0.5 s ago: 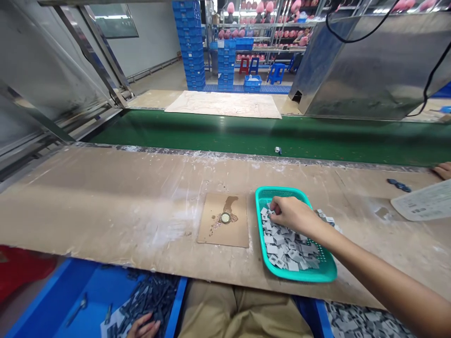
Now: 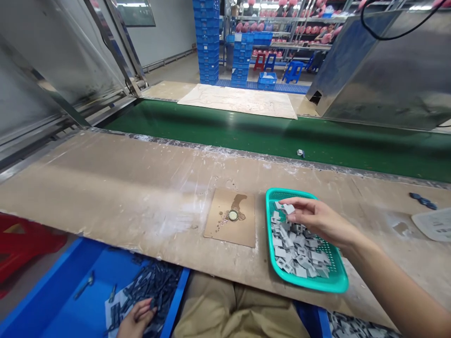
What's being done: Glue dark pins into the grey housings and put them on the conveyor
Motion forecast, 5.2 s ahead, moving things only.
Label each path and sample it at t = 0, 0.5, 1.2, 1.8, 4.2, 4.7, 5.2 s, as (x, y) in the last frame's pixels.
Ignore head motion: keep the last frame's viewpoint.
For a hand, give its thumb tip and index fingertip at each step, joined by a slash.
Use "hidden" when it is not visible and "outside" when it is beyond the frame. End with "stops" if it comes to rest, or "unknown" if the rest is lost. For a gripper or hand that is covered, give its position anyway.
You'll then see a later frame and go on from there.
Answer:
grey plastic housing: (289, 208) (258, 206) (223, 224) (222, 218) (294, 162) stops
dark blue pin: hidden (127, 308) (176, 279) (190, 264) (291, 165) stops
grey plastic housing: hidden hidden hidden hidden hidden (266, 203) (232, 219)
left hand: (159, 307)/(152, 304) (145, 306)/(139, 290) (191, 278)/(194, 265) (203, 271)/(203, 248) (148, 308)/(144, 301) unknown
right hand: (286, 214)/(280, 205) (262, 209)/(254, 196) (234, 222)/(233, 223) (235, 216)/(233, 213) (276, 206)/(278, 205) (263, 208)/(260, 202) (235, 218)/(229, 217)

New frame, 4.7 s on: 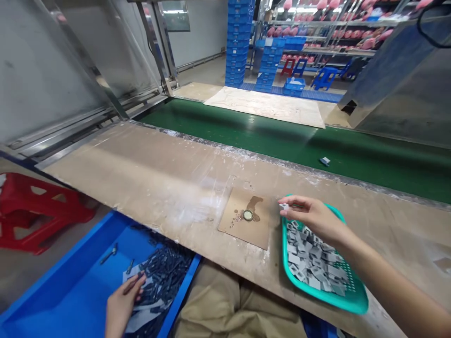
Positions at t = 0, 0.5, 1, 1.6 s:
grey plastic housing: (285, 207) (247, 216) (255, 226) (253, 245)
dark blue pin: hidden (184, 276) (228, 244) (246, 245)
right hand: (281, 210)/(278, 205) (251, 217)/(244, 215) (254, 229)/(252, 221) (251, 253)/(250, 245)

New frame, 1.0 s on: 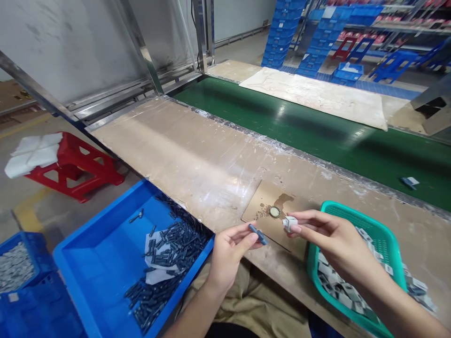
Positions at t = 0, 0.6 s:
grey plastic housing: (290, 223) (289, 242)
dark blue pin: (257, 234) (281, 241)
left hand: (257, 234)/(255, 224) (285, 241)/(283, 226)
right hand: (291, 226)/(285, 217) (289, 250)/(283, 241)

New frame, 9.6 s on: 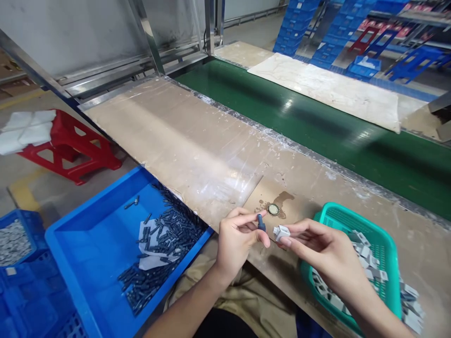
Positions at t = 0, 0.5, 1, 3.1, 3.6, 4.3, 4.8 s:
grey plastic housing: (281, 233) (277, 235) (285, 228) outside outside outside hidden
dark blue pin: (261, 223) (267, 229) (270, 221) outside outside outside hidden
grey plastic housing: hidden hidden hidden hidden (392, 232) (287, 203) (281, 208)
left hand: (276, 230)/(265, 211) (283, 239)/(276, 218) (276, 230)/(278, 231) unknown
right hand: (280, 240)/(282, 235) (277, 243)/(275, 238) (282, 242)/(282, 233) (350, 250)/(338, 234) (398, 242)/(369, 219) (286, 205)/(282, 202) (281, 207)/(277, 205)

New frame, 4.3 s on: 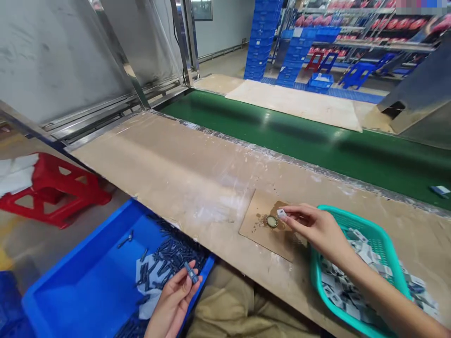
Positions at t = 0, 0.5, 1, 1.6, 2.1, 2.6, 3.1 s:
grey plastic housing: (282, 215) (278, 221) (274, 221) (286, 230) (278, 222) (271, 222) (289, 240)
dark blue pin: (191, 273) (198, 269) (198, 268) (260, 241) (249, 239) (253, 244) (273, 241)
left hand: (196, 281)/(190, 266) (200, 276)/(197, 262) (201, 273)/(197, 262) (264, 245)/(261, 240) (252, 244)/(247, 237) (256, 248)/(253, 241) (278, 246)/(274, 238)
right hand: (282, 217)/(278, 214) (278, 220)/(274, 218) (279, 223)/(272, 214) (288, 232)/(288, 220) (282, 224)/(279, 219) (280, 226)/(279, 224) (294, 241)/(304, 236)

